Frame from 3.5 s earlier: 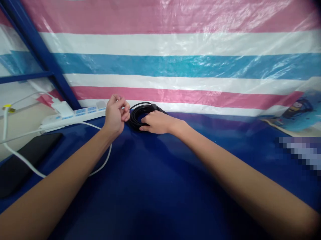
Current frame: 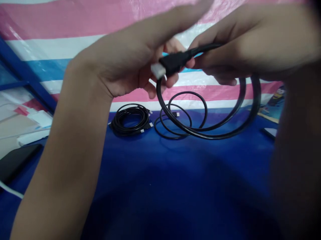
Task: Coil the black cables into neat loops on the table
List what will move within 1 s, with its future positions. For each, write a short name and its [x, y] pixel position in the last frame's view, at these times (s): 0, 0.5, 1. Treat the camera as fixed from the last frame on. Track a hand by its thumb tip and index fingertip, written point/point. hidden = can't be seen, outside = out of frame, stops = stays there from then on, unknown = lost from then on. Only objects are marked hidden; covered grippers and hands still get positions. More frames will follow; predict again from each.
black HDMI cable: [201, 103] [187, 75] [189, 74]
left hand: [200, 9]/[186, 63] outside/[155, 0] outside/[169, 13]
right hand: [199, 67]/[189, 70] outside outside

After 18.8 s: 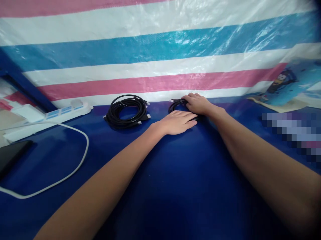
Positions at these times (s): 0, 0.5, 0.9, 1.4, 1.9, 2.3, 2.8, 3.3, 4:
black HDMI cable: [127, 111] [127, 111] [127, 111] [127, 110] [123, 117] [139, 97] [138, 111] [121, 118] [149, 143]
left hand: [197, 122]/[198, 117] [197, 123]/[194, 115] [167, 120]/[170, 115] [127, 120]/[129, 119] [120, 110]/[126, 106] [123, 113]/[110, 85] [116, 103]/[119, 86] [98, 86]/[107, 103] [131, 103]/[137, 111]
right hand: [184, 105]/[185, 100] [180, 105]/[181, 101] [182, 99]/[183, 93] [156, 100]/[154, 99] [137, 109]/[136, 109] [158, 65]/[163, 88] [166, 128]/[165, 126] [158, 126]/[179, 83] [167, 109]/[166, 123]

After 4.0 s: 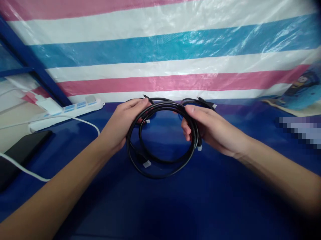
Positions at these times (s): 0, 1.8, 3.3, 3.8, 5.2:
black HDMI cable: [162, 139] [206, 152] [197, 148] [197, 148] [192, 149]
left hand: [149, 99]/[152, 108] [164, 140]/[156, 146] [183, 150]/[174, 156] [176, 144]/[169, 151] [178, 146]/[170, 154]

